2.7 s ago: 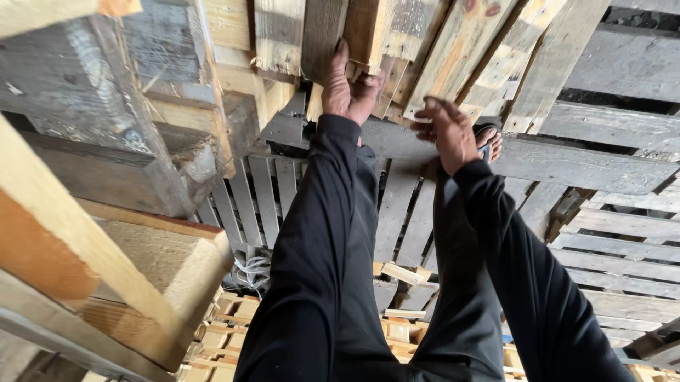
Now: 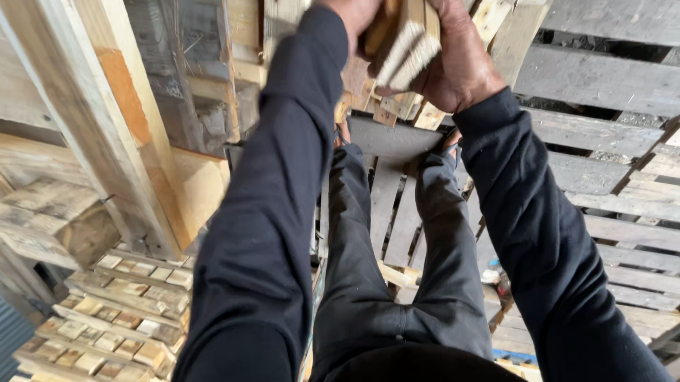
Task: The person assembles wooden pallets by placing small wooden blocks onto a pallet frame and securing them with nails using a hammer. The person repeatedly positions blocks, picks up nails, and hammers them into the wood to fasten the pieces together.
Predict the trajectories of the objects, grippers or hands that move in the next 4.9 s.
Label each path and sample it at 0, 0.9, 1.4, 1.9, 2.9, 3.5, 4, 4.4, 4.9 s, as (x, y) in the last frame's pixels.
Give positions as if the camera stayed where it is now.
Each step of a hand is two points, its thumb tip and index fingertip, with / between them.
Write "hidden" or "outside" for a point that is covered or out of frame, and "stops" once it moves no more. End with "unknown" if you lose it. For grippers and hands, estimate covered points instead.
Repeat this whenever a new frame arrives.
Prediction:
weathered grey plank: hidden (386, 29) (377, 23) (437, 130) (463, 133) (448, 160) (462, 70) outside outside
pair of tan planks: (409, 37) (480, 105) (484, 110) (494, 134) (504, 144) (479, 171) (513, 147) hidden outside
left hand: outside (403, 60)/(376, 13) (385, 47)/(362, 7) (407, 192)/(408, 149) (491, 144)/(490, 145) (476, 174)/(473, 181) (391, 342)/(399, 183) outside outside
right hand: outside (441, 189)/(427, 173) (447, 186)/(427, 175) (514, 161)/(462, 140) (510, 177)/(437, 164) (491, 223)/(423, 206) (404, 328)/(403, 259) (33, 194)/outside (65, 1)/outside

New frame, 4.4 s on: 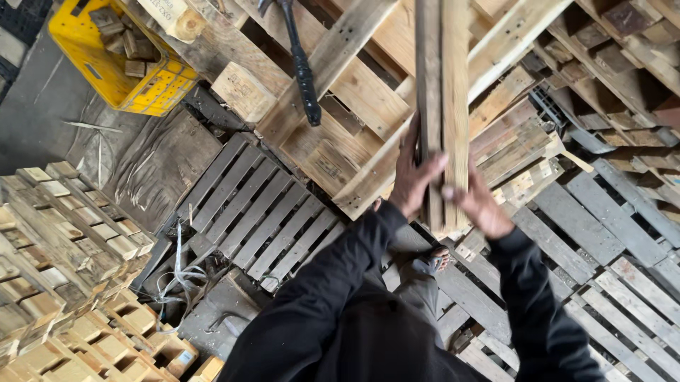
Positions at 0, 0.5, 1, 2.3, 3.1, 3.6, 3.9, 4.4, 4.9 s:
weathered grey plank: (428, 106) (349, 95) (415, 229) (304, 115) (262, 115) stops
pair of tan planks: (455, 106) (405, 64) (365, 153) stops
left hand: (447, 158)/(421, 111) (362, 135)/(333, 99) (313, 336)/(307, 288) (229, 87)/(233, 26) (321, 204)/(360, 166) (318, 201)/(356, 170) (312, 202)/(352, 171) stops
right hand: (449, 191)/(461, 146) (428, 130)/(433, 104) (511, 187)/(517, 164) (360, 193)/(388, 183) (338, 205)/(373, 182) (322, 206)/(361, 184) (324, 208)/(359, 183) (325, 210)/(358, 185) (327, 203)/(360, 185)

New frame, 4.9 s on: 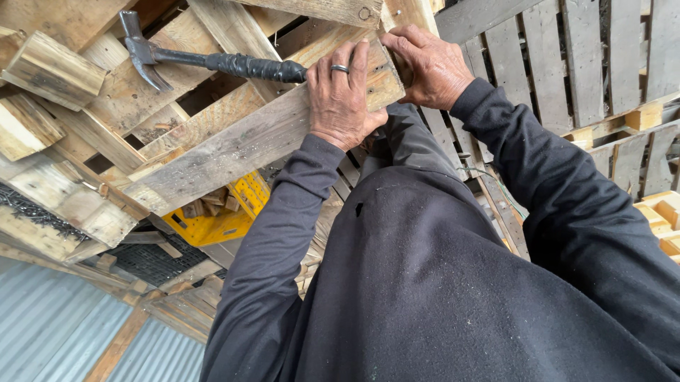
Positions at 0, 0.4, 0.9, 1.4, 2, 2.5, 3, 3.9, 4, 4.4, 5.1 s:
weathered grey plank: (263, 129) (264, 129) (258, 117) (254, 97) (257, 75) stops
handful of dark nails: hidden hidden hidden hidden hidden hidden hidden hidden hidden (50, 193) (52, 223)
left hand: (380, 110)/(362, 39) (385, 109)/(365, 36) (373, 70)/(320, 18) (363, 100)/(317, 50) (316, 156)/(310, 142) (215, 234)/(210, 223) (106, 249)/(98, 240) unknown
right hand: (386, 90)/(381, 34) (391, 96)/(382, 32) (394, 81)/(381, 14) (396, 63)/outside (344, 157)/(338, 151) (204, 219)/(201, 214) (66, 209)/(49, 217) (62, 184)/(53, 184) (51, 180)/(41, 180) (7, 183)/(8, 183) (78, 176)/(69, 167)

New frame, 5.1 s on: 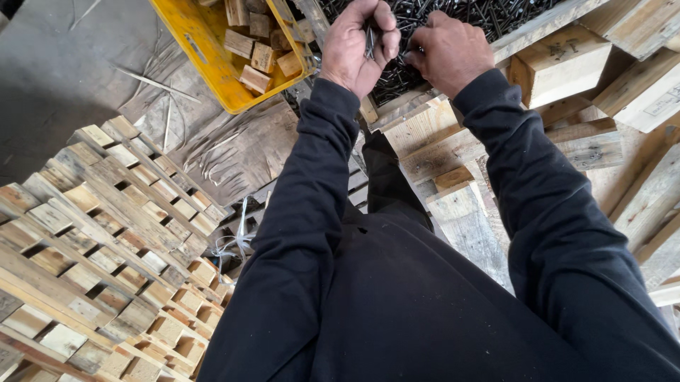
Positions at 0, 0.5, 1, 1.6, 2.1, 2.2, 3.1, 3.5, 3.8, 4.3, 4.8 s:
black-handled claw hammer: (538, 278) (538, 278) (538, 278) (538, 278) (538, 278) (538, 278) (538, 278) (552, 259) (548, 236) outside (448, 366)
handful of dark nails: (371, 40) (375, 47) (387, 47) (385, 61) (420, 113) (413, 141) (461, 293) (494, 268) (491, 262) (482, 256) (500, 323)
left hand: outside/(385, 12) outside outside/(397, 3) (364, 9)/(380, 18) (434, 62)/(438, 90) (429, 89)/(433, 115) (476, 289)/(470, 288) (507, 272)/(502, 265) (498, 266)/(494, 260) (490, 263)/(487, 258) (496, 331)/(498, 326)
right hand: (410, 57)/(421, 45) (427, 49)/(431, 52) outside/(466, 6) (432, 16)/(440, 20) (435, 115)/(440, 112) (423, 135)/(427, 129) (468, 306)/(473, 307) (525, 271)/(538, 272) (516, 248)/(532, 239) (454, 361)/(464, 350) (406, 350)/(412, 352)

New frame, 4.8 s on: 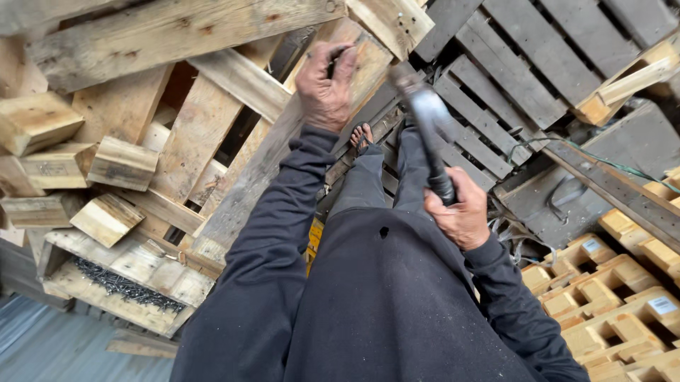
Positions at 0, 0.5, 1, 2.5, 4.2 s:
black-handled claw hammer: (427, 136) (399, 149) (431, 103) outside (415, 78)
handful of dark nails: (335, 59) (345, 72) (361, 54) (331, 35) (316, 36)
left hand: (354, 55)/(348, 51) (358, 66)/(351, 60) (374, 52)/(369, 45) (335, 25)/(332, 16) (324, 1)/(320, 7)
right hand: (428, 189)/(436, 176) (421, 182)/(426, 165) (431, 163)/(439, 158) outside/(654, 218) (426, 142)/(429, 155)

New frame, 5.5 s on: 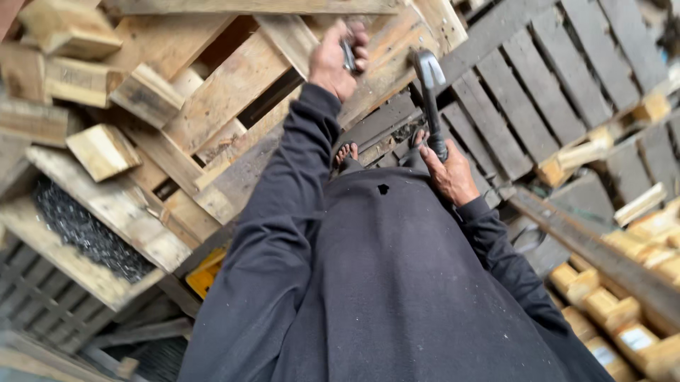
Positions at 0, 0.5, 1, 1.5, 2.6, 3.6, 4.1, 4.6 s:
black-handled claw hammer: (430, 104) (441, 87) (438, 89) (456, 90) (585, 31) (525, 3) (465, 52) (441, 59)
handful of dark nails: (348, 55) (370, 91) (381, 85) (380, 62) (348, 47) (343, 42) (335, 37) hidden
left hand: (341, 21)/(360, 27) (357, 66)/(363, 62) (375, 59)/(376, 67) (404, 52)/(396, 47) (352, 28)/(348, 31) (342, 20)/(335, 24) (333, 13)/(327, 16) (286, 82)/(303, 93)
right hand: (424, 147)/(432, 150) (448, 133)/(453, 140) (444, 132)/(447, 140) (455, 133)/(460, 141) (536, 113)/(513, 105) (530, 71)/(527, 91) (476, 111)/(479, 120) (465, 104)/(469, 110)

